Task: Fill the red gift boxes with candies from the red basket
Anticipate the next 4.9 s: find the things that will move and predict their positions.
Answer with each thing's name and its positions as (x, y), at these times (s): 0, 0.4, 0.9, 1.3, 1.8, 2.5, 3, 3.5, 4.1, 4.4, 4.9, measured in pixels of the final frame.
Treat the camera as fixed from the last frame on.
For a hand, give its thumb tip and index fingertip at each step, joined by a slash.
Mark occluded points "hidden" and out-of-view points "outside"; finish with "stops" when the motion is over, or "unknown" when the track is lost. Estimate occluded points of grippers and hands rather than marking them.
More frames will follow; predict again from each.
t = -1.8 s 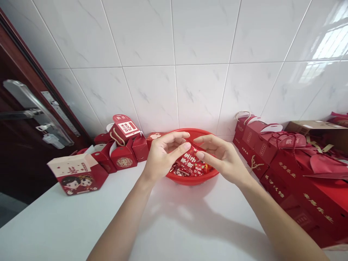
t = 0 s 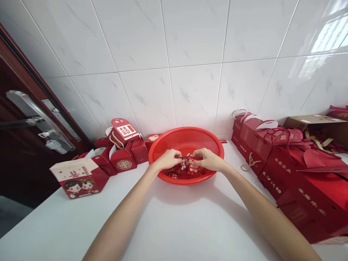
left hand: (182, 163)/(179, 165) (183, 148)/(179, 151) (183, 150)/(183, 149) (179, 154)/(182, 155) (174, 165)/(180, 161) (173, 165)/(178, 163) (171, 179)/(175, 179) (172, 170)/(181, 170) (182, 173)/(177, 179) (183, 177)/(185, 179) (189, 170)/(189, 175)
right hand: (192, 163)/(194, 164) (192, 168)/(194, 164) (187, 159)/(190, 159) (191, 162)/(198, 164) (194, 169)/(200, 168) (189, 164)/(190, 161) (191, 174)/(183, 158) (193, 174)/(188, 169) (193, 171)/(196, 168) (193, 173)/(186, 163) (194, 162)/(196, 164)

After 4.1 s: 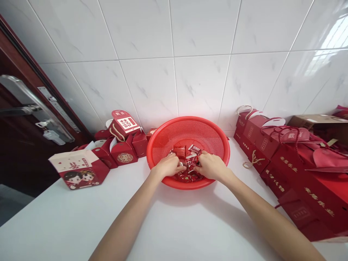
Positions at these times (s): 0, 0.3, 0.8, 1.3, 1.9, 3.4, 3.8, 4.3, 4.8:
red plastic basket: (188, 152) (187, 152) (194, 149) stops
long red candy packet with gold emblems: hidden hidden hidden (191, 140) (197, 138) (209, 143) (211, 142) (211, 145) (211, 146)
left hand: (184, 168)/(178, 174) (184, 172)/(186, 174) (191, 166)/(190, 170) (188, 149)/(186, 143) (192, 149)/(188, 138) (203, 148)/(209, 155) (207, 152)/(215, 156) (207, 155)/(217, 159) (206, 158)/(218, 158)
right hand: (196, 166)/(198, 164) (196, 168)/(188, 158) (197, 157)/(198, 159) (199, 149)/(196, 137) (201, 136)/(200, 135) (220, 124)/(219, 138) (223, 124)/(220, 140) (221, 126)/(223, 142) (217, 126)/(219, 142)

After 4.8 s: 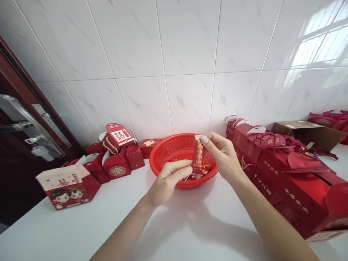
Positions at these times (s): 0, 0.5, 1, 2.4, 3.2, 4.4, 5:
long red candy packet with gold emblems: (198, 155) (199, 156) (200, 157) (201, 159) (192, 153) (195, 152) (195, 151)
left hand: (194, 167)/(206, 166) (195, 168)/(203, 178) (197, 169)/(209, 172) (200, 173)/(197, 188) (196, 169)/(204, 171) (198, 171)/(196, 182) (200, 172)/(195, 185)
right hand: (201, 137)/(205, 151) (200, 138)/(205, 152) (200, 139)/(205, 152) (199, 142)/(201, 153) (194, 166)/(192, 167) (196, 160)/(188, 159) (197, 146)/(195, 152)

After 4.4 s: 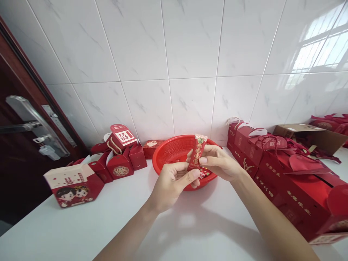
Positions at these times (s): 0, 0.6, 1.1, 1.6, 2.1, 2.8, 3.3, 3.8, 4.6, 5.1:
long red candy packet with gold emblems: (198, 153) (198, 152) (197, 153) (197, 153) (198, 152) (234, 136) (197, 155) (198, 155) (204, 154) (210, 152)
gift box with cartoon couple: (73, 186) (73, 186) (73, 186) (73, 186) (73, 186) (73, 186) (72, 195) (71, 205) (202, 222) (201, 225)
left hand: (201, 171)/(199, 182) (203, 172)/(198, 185) (201, 170)/(199, 187) (202, 171)/(201, 187) (204, 173)/(204, 174) (83, 143)/(79, 146) unknown
right hand: (199, 160)/(192, 159) (200, 147)/(198, 153) (199, 147)/(195, 152) (200, 146)/(193, 147) (201, 144)/(198, 147) (233, 127)/(227, 133) (192, 161)/(194, 152) (197, 158)/(198, 156) (202, 153)/(203, 154) (205, 147)/(206, 150)

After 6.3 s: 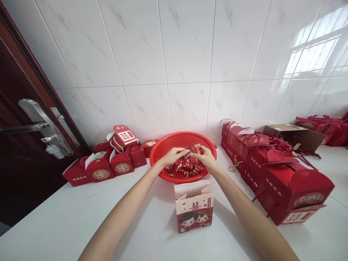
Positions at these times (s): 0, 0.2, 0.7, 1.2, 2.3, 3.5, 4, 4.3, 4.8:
long red candy packet with gold emblems: (198, 151) (198, 149) (206, 145) (206, 145) (213, 139) (218, 141) (221, 139) (222, 139) (218, 141)
dark maroon candy packet: (190, 152) (191, 152) (199, 150) (200, 150) (214, 149) (216, 151) (219, 150) (220, 148) (218, 151)
small red candy with gold ends: hidden hidden hidden (185, 159) (195, 148) (190, 154) (193, 154) (194, 154) (196, 156)
left hand: (190, 150)/(186, 157) (190, 151)/(192, 154) (182, 173)/(188, 164) (179, 163)/(184, 157) (195, 157)/(192, 146) (188, 162)/(191, 150) (191, 163)/(193, 151) (193, 164)/(194, 151) (192, 155)/(192, 150)
right hand: (189, 153)/(195, 152) (192, 151)/(195, 152) (200, 145)/(201, 145) (199, 145)/(201, 145) (198, 148)/(201, 148) (198, 153)/(200, 152) (202, 150)/(204, 148) (203, 149)/(205, 148) (202, 150)/(198, 143)

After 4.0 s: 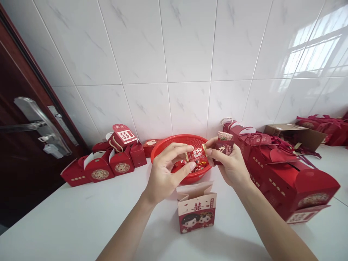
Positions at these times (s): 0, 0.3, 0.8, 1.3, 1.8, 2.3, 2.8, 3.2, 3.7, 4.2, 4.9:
long red candy packet with gold emblems: (225, 138) (225, 138) (222, 140) (218, 147) (208, 169) (199, 166) (201, 160) (198, 182) hidden hidden hidden
gift box with cartoon couple: (196, 209) (196, 209) (196, 209) (196, 209) (197, 207) (197, 206) (197, 205) (197, 205) (197, 205) (196, 193) (204, 188)
dark maroon candy packet: (223, 149) (223, 148) (223, 151) (221, 157) (202, 171) hidden hidden hidden hidden hidden hidden
small red candy with gold ends: (196, 154) (197, 154) (199, 156) (200, 166) (192, 187) hidden hidden hidden hidden hidden hidden
left hand: (194, 163)/(196, 151) (196, 164)/(197, 151) (195, 154)/(195, 150) (192, 186)/(187, 193) (191, 196)/(191, 190) (191, 201)/(193, 184) (191, 201)/(191, 181) (190, 200)/(193, 182) (191, 200)/(193, 181) (189, 175)/(197, 165) (189, 165)/(193, 158)
right hand: (205, 149)/(207, 148) (206, 149)/(208, 147) (206, 150)/(201, 142) (200, 162)/(204, 160) (191, 178)/(199, 175) (190, 169)/(199, 169) (198, 159)/(199, 162) (198, 173)/(194, 173) (199, 179)/(195, 183) (203, 169)/(200, 158) (214, 156)/(220, 168)

